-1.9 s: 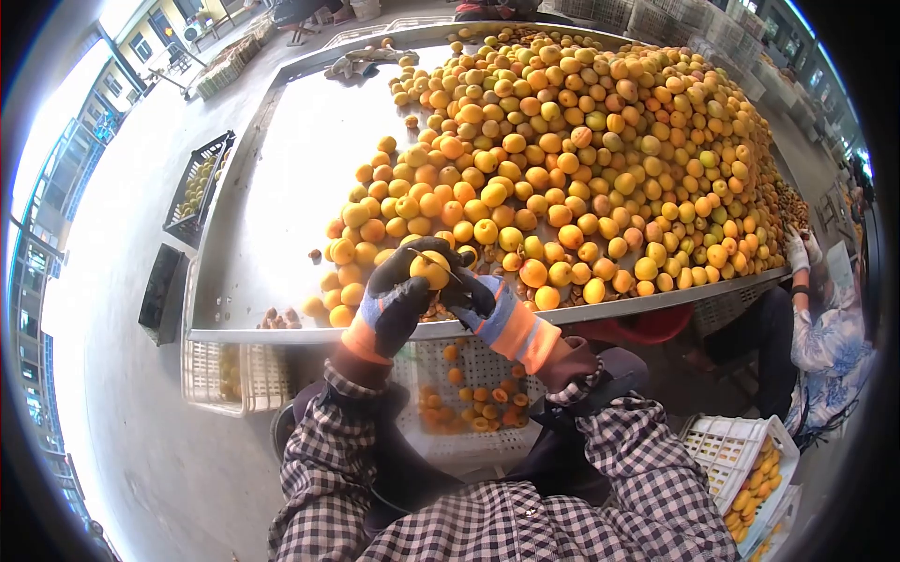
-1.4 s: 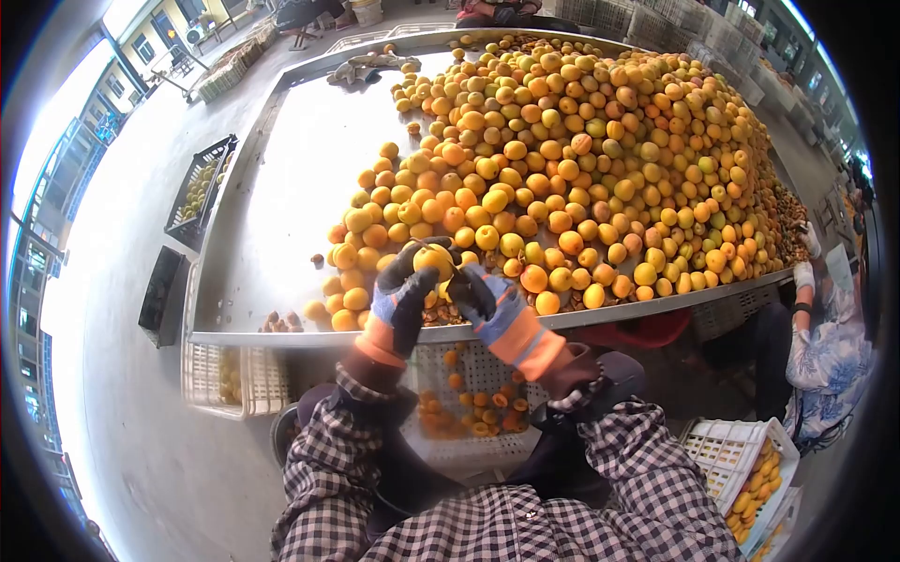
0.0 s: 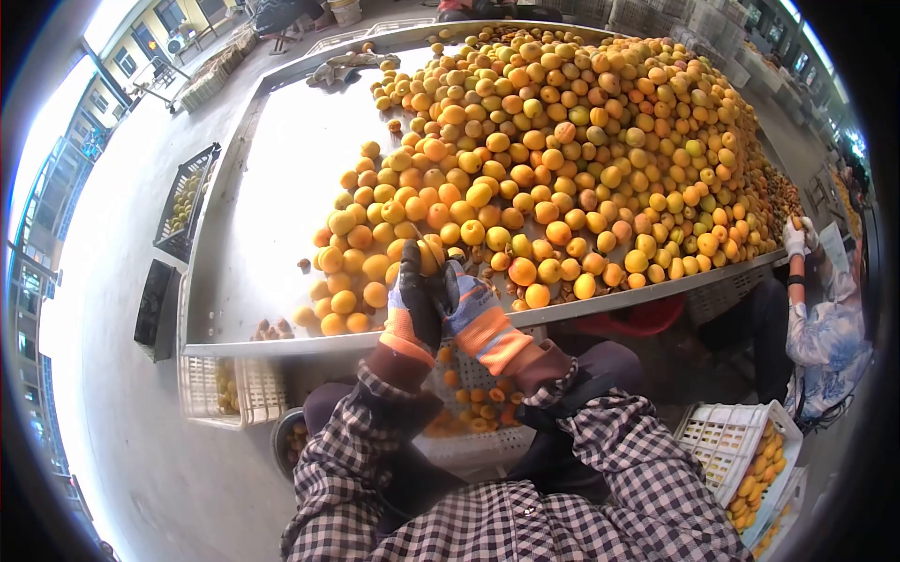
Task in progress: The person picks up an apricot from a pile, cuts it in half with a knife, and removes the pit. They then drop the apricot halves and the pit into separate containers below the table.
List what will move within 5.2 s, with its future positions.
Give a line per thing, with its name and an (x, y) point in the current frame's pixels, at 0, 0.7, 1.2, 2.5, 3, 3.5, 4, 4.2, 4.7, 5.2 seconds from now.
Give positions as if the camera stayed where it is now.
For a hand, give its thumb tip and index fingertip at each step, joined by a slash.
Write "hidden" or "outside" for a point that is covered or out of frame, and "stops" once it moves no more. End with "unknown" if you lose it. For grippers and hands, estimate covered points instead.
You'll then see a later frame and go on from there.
curved pitting knife: (445, 262) (444, 256) (450, 257) hidden (476, 257) (474, 295) (453, 272) (489, 228) (542, 218) (537, 208)
yellow-orange apricot: (429, 254) (438, 248) (448, 258) (440, 261) (426, 277) (410, 260) (428, 264) (436, 271) (463, 284) (467, 286)
left hand: (409, 245)/(442, 241) (417, 240)/(455, 250) (462, 274)/(454, 233) (448, 269)/(442, 256) (436, 282)/(428, 251) (422, 274)/(422, 244) (440, 272)/(432, 241) (447, 287)/(446, 255) (484, 298)/(476, 264) (482, 298)/(479, 273)
right hand: (432, 296)/(438, 273) (437, 283)/(442, 273) (456, 284)/(462, 242) (443, 293)/(438, 243) (451, 272)/(447, 240) (464, 308)/(440, 285) (439, 275)/(447, 258) (470, 224)/(473, 211) (518, 202)/(502, 193) (521, 196)/(496, 186)

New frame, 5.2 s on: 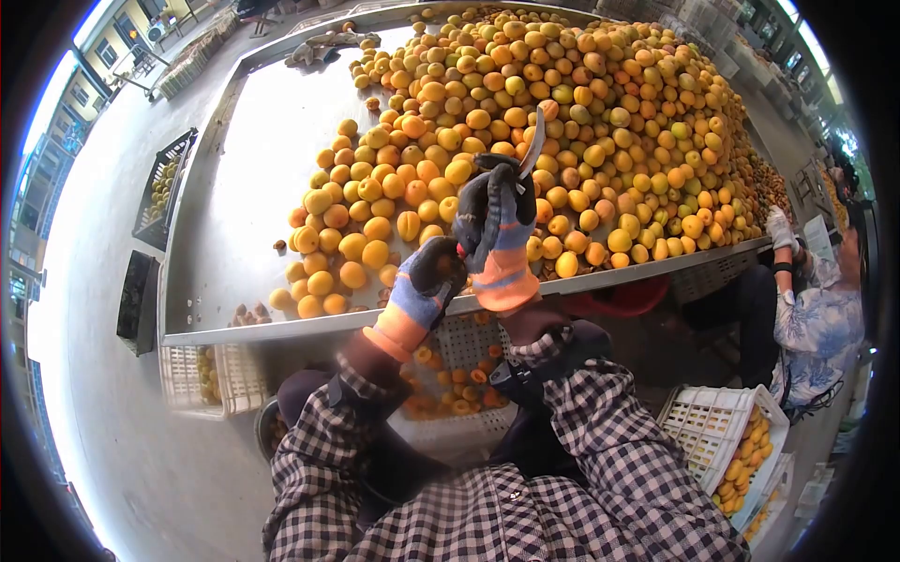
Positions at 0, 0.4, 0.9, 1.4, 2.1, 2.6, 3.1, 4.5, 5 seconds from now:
curved pitting knife: (519, 180) (516, 200) (510, 212) (533, 179) (518, 172) (452, 224) (427, 240) (419, 247) (415, 235)
yellow-orange apricot: hidden hidden hidden hidden (391, 275) (397, 238) (391, 236) (395, 236) (405, 231)
left hand: (462, 275)/(459, 249) (465, 270)/(460, 242) (466, 256)/(462, 230) (445, 243)/(441, 234) (390, 286)/(386, 261) (396, 257)/(404, 242) (391, 244)/(393, 213) (394, 241)/(409, 215) (404, 231)/(427, 224)
right hand: (503, 167)/(477, 158) (496, 189)/(488, 187) (462, 216)/(466, 197) (520, 162)/(501, 162) (500, 161)/(487, 157) (432, 232)/(431, 224) (420, 264)/(422, 253) (405, 274)/(397, 252) (402, 268)/(399, 248)

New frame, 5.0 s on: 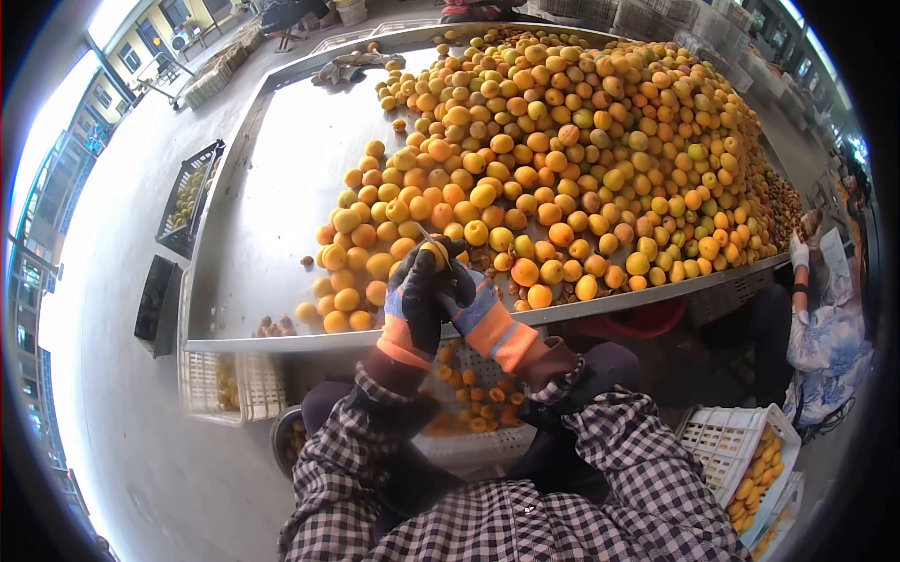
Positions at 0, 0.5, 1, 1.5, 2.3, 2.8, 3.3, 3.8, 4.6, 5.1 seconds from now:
curved pitting knife: (442, 259) (444, 255) (445, 250) (452, 258) (502, 242) (550, 222) (518, 224) (510, 210) (541, 201) (539, 200)
yellow-orange apricot: (433, 256) (442, 252) (442, 248) (437, 248) (443, 257) (476, 280) (471, 279) stops
left hand: (432, 255)/(454, 249) (426, 243)/(464, 252) (430, 245)/(453, 247) (443, 248)/(437, 234) (443, 262)/(446, 238) (481, 291)/(485, 268) (477, 287)/(478, 266) stops
right hand: (428, 290)/(426, 270) (436, 287)/(437, 268) (437, 279)/(447, 248) (445, 283)/(451, 243) (475, 247)/(476, 231) (530, 206)/(516, 190) (483, 219)/(481, 204) (485, 204)/(480, 196) (530, 188)/(512, 183) (525, 190)/(506, 187)

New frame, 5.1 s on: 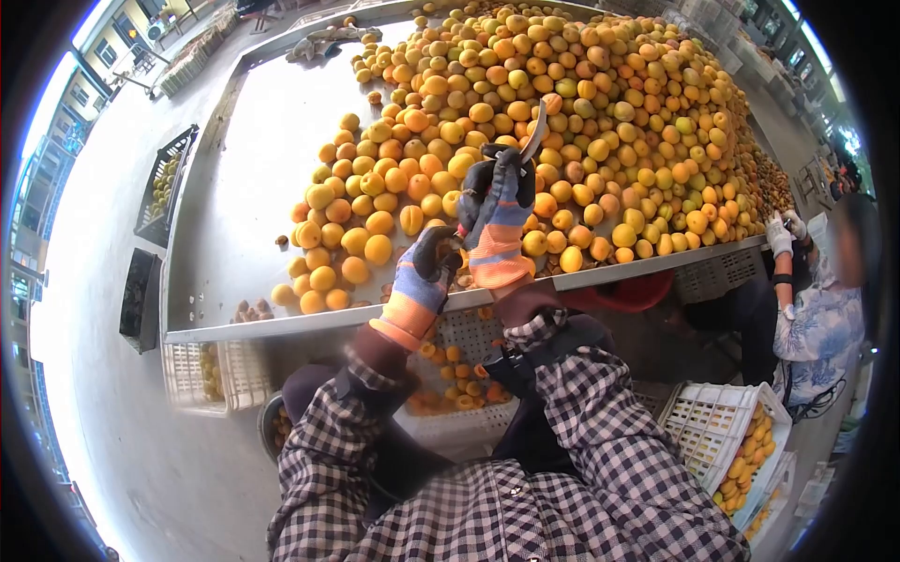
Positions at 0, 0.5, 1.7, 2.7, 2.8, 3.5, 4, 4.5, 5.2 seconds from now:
curved pitting knife: (520, 164) (538, 169) (524, 171) (514, 178) (514, 178) (477, 197) (443, 226) (421, 236) (420, 246)
large yellow-orange apricot: (377, 249) (377, 249) hidden hidden hidden (379, 243) (385, 217) (377, 228) (376, 234)
left hand: (454, 259)/(455, 235) (446, 240)/(442, 235) (425, 270)/(413, 251) (398, 274)/(395, 259) (398, 270)/(398, 256) (384, 262)/(372, 229) (390, 237)/(384, 196) (394, 239)/(380, 197) (401, 246)/(392, 210)
right hand: (505, 155)/(484, 152) (527, 157)/(508, 156) (510, 162)/(496, 162) (497, 173)/(485, 172) (498, 173)/(486, 172) (459, 202)/(457, 197) (428, 239)/(428, 225) (423, 261)/(421, 248) (421, 278)/(411, 258)

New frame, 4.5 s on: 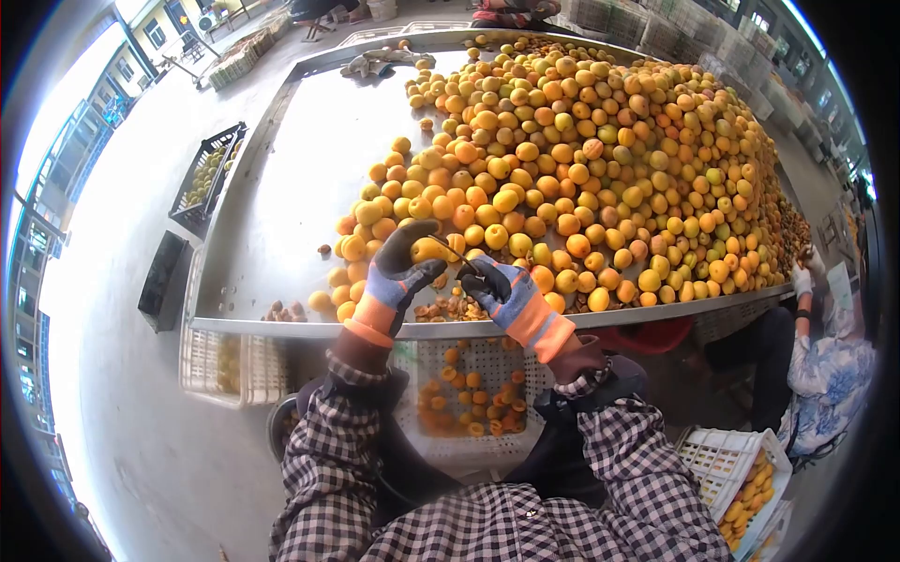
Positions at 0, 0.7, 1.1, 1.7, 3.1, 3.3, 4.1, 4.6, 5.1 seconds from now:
curved pitting knife: (467, 264) (465, 273) (459, 270) (460, 268) (465, 258) (466, 259) (472, 265) (513, 255) (493, 268)
large yellow-orange apricot: (429, 251) (430, 258) (434, 257) (439, 257) (452, 251) (460, 256) (463, 258) (451, 261) (464, 269)
left hand: (444, 264)/(434, 223) (451, 272)/(446, 237) (453, 275)/(448, 235) (445, 262)/(450, 233) (430, 238)/(469, 254) (451, 250)/(466, 245) (471, 269)/(465, 233) (458, 274)/(460, 228) (476, 283)/(470, 234)
right hand: (467, 288)/(466, 275) (463, 303)/(456, 284) (458, 300)/(453, 281) (463, 298)/(460, 275) (454, 290)/(459, 271) (465, 286)/(478, 253) (459, 285)/(471, 238) (501, 274)/(489, 242) (473, 271)/(474, 253)

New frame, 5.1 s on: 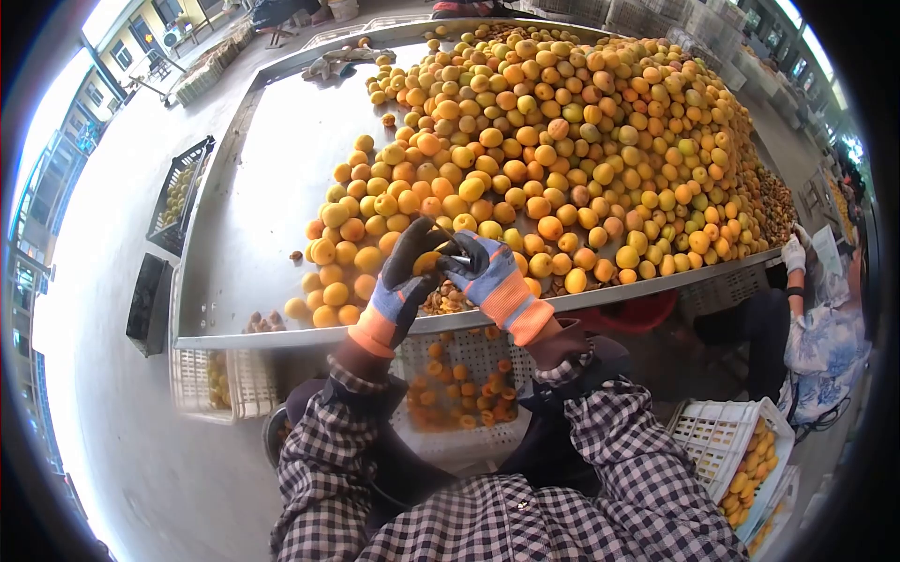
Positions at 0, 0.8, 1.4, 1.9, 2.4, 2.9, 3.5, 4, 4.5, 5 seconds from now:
curved pitting knife: (458, 259) (536, 214) (519, 206) (520, 222) (527, 210) (546, 195) (511, 201) (470, 229) (434, 259) (430, 268)
large yellow-orange apricot: (427, 263) (462, 284) (456, 281) hidden hidden hidden hidden hidden hidden hidden
yellow-orange apricot: hidden (447, 252) (447, 252) (447, 252) (447, 252) (447, 252) (446, 251) (435, 238) (406, 250) (403, 258)
left hand: (442, 276)/(432, 226) (474, 294)/(477, 264) (462, 289)/(465, 265) (469, 290)/(471, 263) (462, 279)/(460, 255) (445, 290)/(447, 265) (447, 267)/(441, 240) (445, 255)/(427, 222) (414, 267)/(407, 228) (416, 278)/(407, 237)
right hand: (439, 263)/(438, 246) (514, 193)/(499, 186) (506, 195)/(486, 193) (508, 210)/(494, 225) (515, 198)/(503, 213) (532, 183)/(514, 186) (494, 199)/(489, 200) (452, 239)/(448, 233) (440, 283)/(432, 263) (434, 294)/(427, 276)

